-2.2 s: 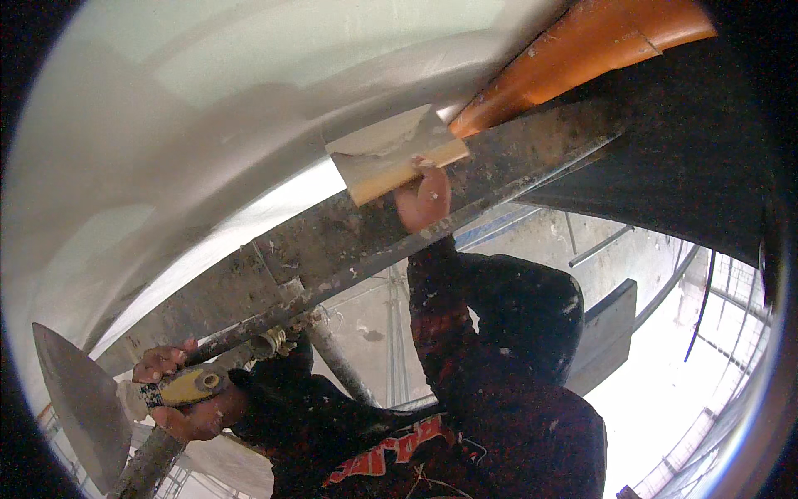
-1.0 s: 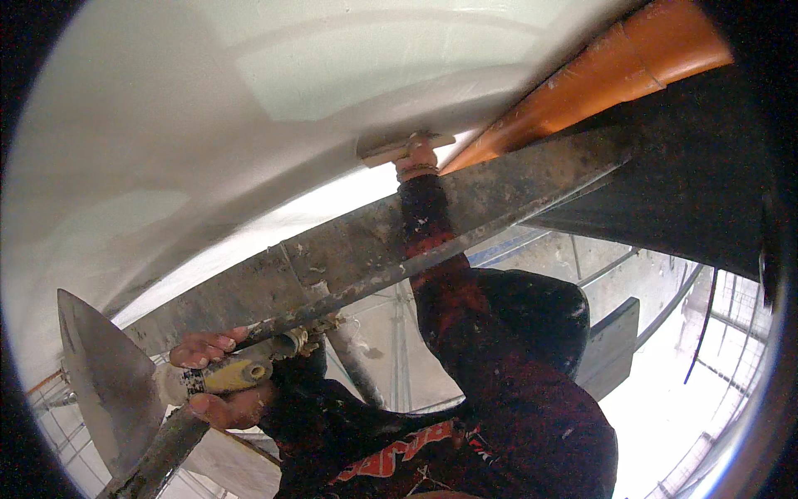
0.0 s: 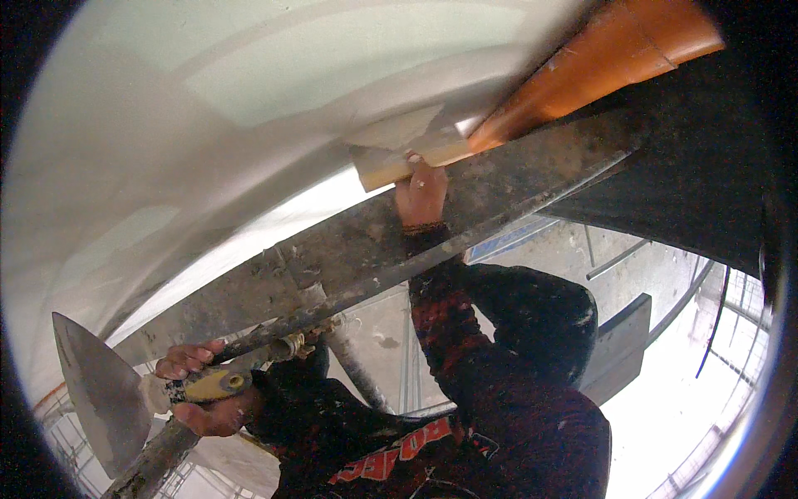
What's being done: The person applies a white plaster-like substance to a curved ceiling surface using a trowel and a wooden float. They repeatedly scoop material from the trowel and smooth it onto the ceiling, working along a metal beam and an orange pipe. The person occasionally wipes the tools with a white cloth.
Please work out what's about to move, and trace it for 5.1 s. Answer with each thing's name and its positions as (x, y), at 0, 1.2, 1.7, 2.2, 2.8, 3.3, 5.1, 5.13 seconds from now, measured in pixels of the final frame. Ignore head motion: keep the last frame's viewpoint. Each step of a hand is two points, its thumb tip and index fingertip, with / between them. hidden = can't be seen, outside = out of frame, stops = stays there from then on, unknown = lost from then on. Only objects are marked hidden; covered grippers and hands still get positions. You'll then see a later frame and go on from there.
wide rectangular steel scraper with wooden grip: (405, 147) (364, 156) (431, 149) (400, 152) (413, 138) (447, 221) (518, 431) (508, 430)
putty knife with yellow and black handle: (131, 394) (140, 387) (137, 383) (130, 391) (141, 369) (147, 340) (221, 428) (211, 437)
left hand: (178, 408)/(178, 369) (185, 414)/(190, 366) (174, 396)/(182, 358) (178, 409)/(180, 370) (181, 389)/(189, 350) (191, 371)/(206, 339) (242, 459)/(231, 456) (229, 461)/(220, 457)
right hand: (404, 170)/(414, 154) (350, 159)/(361, 149) (416, 162)/(434, 150) (373, 160)/(390, 146) (388, 149)/(400, 130) (448, 251)/(455, 233) (545, 443)/(506, 413) (544, 447)/(505, 408)

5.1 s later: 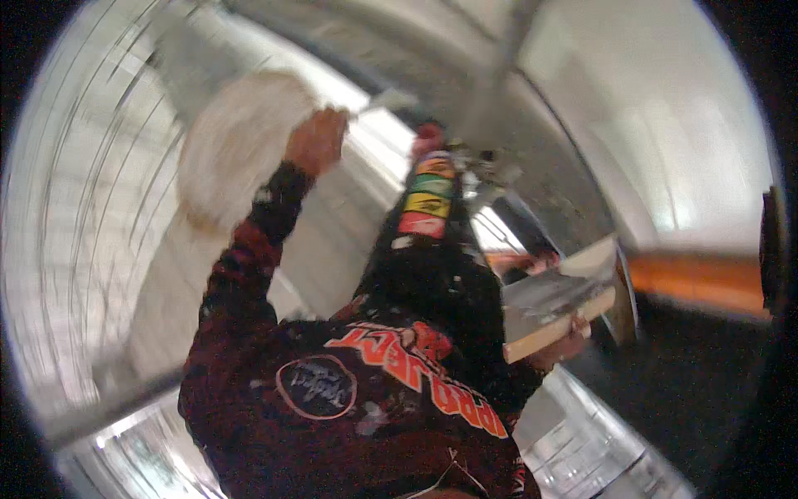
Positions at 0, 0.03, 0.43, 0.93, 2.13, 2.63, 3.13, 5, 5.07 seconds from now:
wide rectangular steel scraper with wooden grip: (560, 299) (554, 295) (530, 273) (531, 271) (517, 343) (558, 336) (621, 347) (583, 424) (589, 409)
putty knife with yellow and black handle: (378, 104) (339, 100) (279, 117) (235, 134) (472, 231) (606, 135) (586, 194) (594, 195) (596, 164)
left hand: (326, 136)/(328, 123) (301, 127)/(302, 116) (192, 151)/(192, 151) (221, 145)/(220, 145) (438, 198)/(467, 204) (588, 141)/(589, 121) (566, 195)/(563, 188) (567, 149)/(558, 144) (577, 148)/(568, 140)
right hand: (576, 315)/(560, 284) (577, 314)/(560, 281) (550, 286)/(532, 267) (545, 278)/(530, 267) (543, 360)/(543, 336) (570, 361)/(566, 341) (621, 370)/(616, 357) (587, 422)/(587, 418) (586, 414)/(585, 414)

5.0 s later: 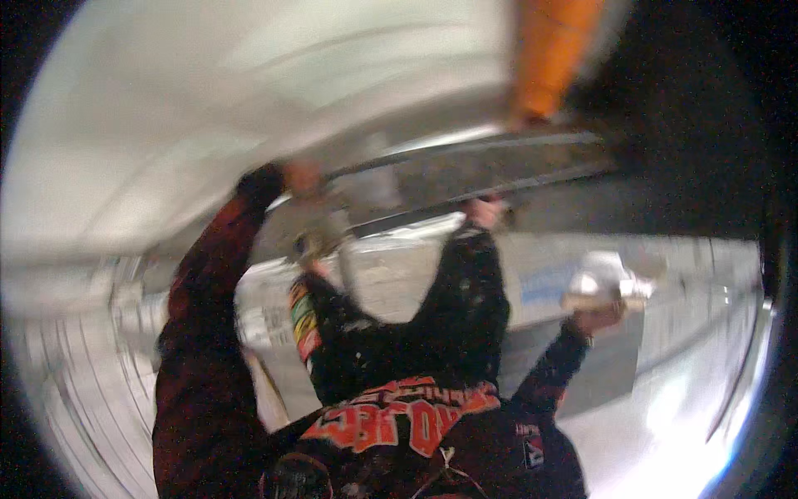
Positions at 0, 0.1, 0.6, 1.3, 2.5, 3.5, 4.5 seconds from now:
wide rectangular steel scraper with wooden grip: (606, 283) (594, 267) (589, 352) (577, 344) (546, 239) (484, 134) (459, 261)
putty knife with yellow and black handle: (355, 187) (319, 187) (319, 143) hidden (343, 228) (327, 237) (351, 202)
left hand: (296, 229)/(294, 230) (296, 218)/(293, 217) (293, 173)/(286, 160) (258, 170)/(251, 157) (313, 243)/(303, 233) (299, 262)/(294, 245) (320, 237)/(315, 219)
right hand: (605, 281)/(606, 269) (594, 279)/(600, 269) (588, 372)/(592, 355) (591, 364)/(588, 356) (562, 263)/(556, 238) (519, 153)/(516, 153) (477, 284)/(481, 265)

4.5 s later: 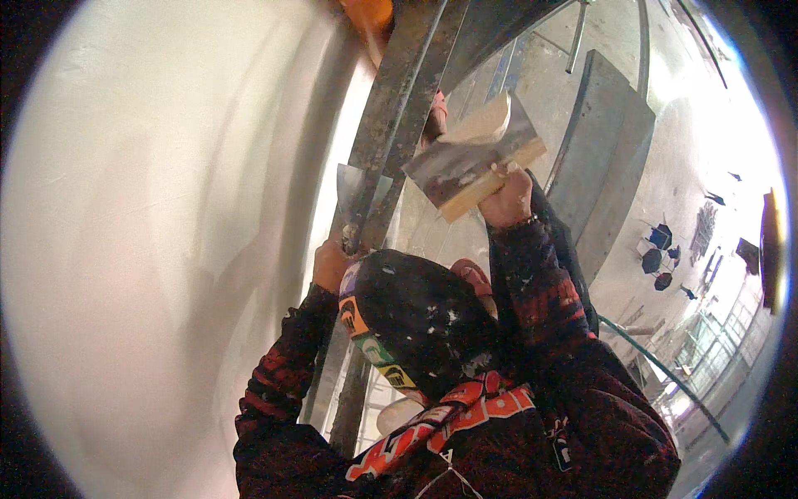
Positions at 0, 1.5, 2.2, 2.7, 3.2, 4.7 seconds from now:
wide rectangular steel scraper with wooden grip: (475, 156) (347, 86) (342, 84) (340, 101) (296, 61) (299, 55)
putty knife with yellow and black handle: (360, 202) (351, 249) (345, 254) (348, 247) (347, 245) (324, 224)
left hand: (370, 247)/(350, 242) (371, 280)/(359, 270) (367, 283)/(352, 277) (370, 277)/(357, 271) (369, 274)/(355, 271) (373, 253)/(349, 245)
right hand: (503, 157)/(490, 143) (336, 84)/(339, 87) (331, 87)/(346, 73) (335, 87)/(334, 89) (307, 78)/(323, 49) (293, 85)/(307, 64)

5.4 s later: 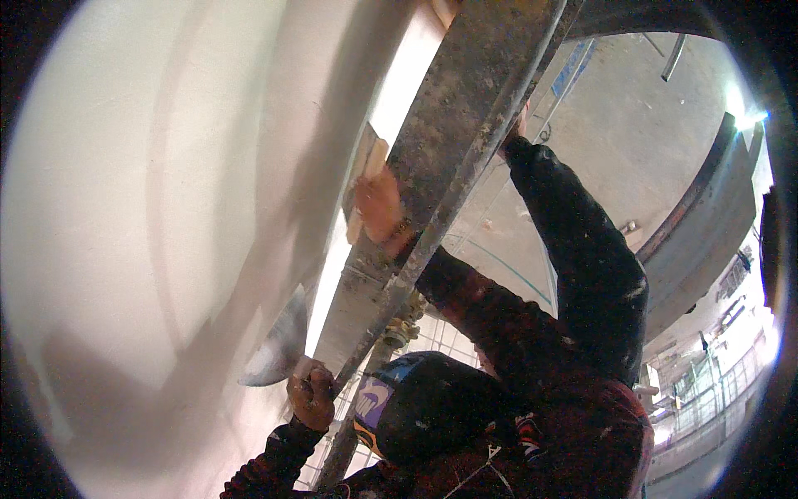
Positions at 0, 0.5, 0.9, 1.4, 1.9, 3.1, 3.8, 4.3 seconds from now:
wide rectangular steel scraper with wooden grip: (363, 175) (355, 153) (292, 145) (348, 189) (347, 184) (567, 304) (591, 341) (519, 369)
putty knife with yellow and black handle: (284, 349) (303, 350) (296, 336) (298, 344) (301, 338) (384, 357) (468, 393) (459, 350)
left hand: (317, 367)/(325, 377) (326, 370)/(328, 383) (327, 362)/(331, 371) (323, 365)/(335, 368) (327, 364)/(336, 371) (370, 404)/(369, 372) (430, 414)/(424, 376) (411, 350)/(405, 361)
right hand: (360, 178)/(360, 164) (344, 143)/(347, 140) (288, 173)/(299, 161) (340, 188)/(350, 168) (343, 169)/(342, 164) (585, 333)/(595, 294) (590, 353)/(576, 347) (591, 367)/(574, 341)

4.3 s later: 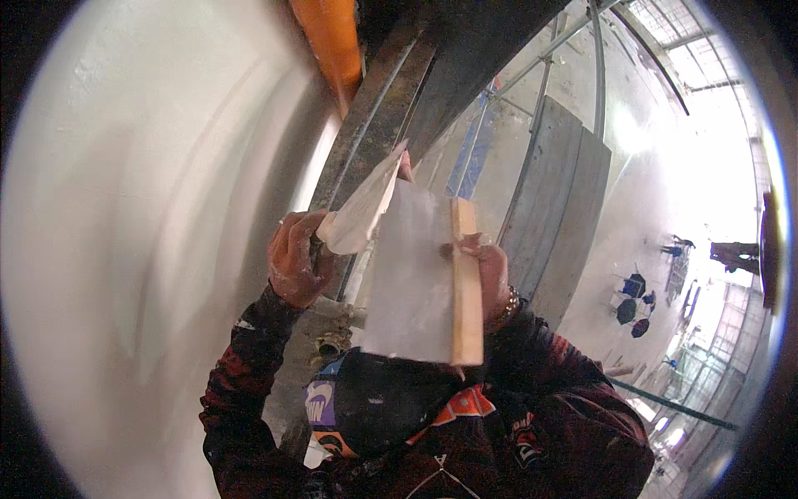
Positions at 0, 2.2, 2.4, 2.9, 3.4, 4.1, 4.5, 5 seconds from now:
wide rectangular steel scraper with wooden grip: (421, 274) (426, 292) (441, 238) (350, 199) (307, 145) (280, 124) (274, 117) (248, 84)
putty knife with yellow and black handle: (355, 215) (316, 193) (277, 195) (289, 232) (266, 283) (201, 304) (211, 294) (214, 294)
left hand: (328, 240)/(322, 213) (303, 232)/(293, 210) (288, 229)/(276, 224) (329, 273)/(291, 258) (308, 326)/(274, 299) (251, 350)/(220, 338) (245, 343)/(223, 319) (261, 339)/(239, 321)
right hand: (471, 238)/(451, 236) (467, 265)/(453, 244) (481, 232)/(468, 218) (365, 192)/(359, 192) (308, 130)/(308, 127) (278, 106)/(279, 113) (269, 101)/(276, 109) (243, 105)/(260, 76)

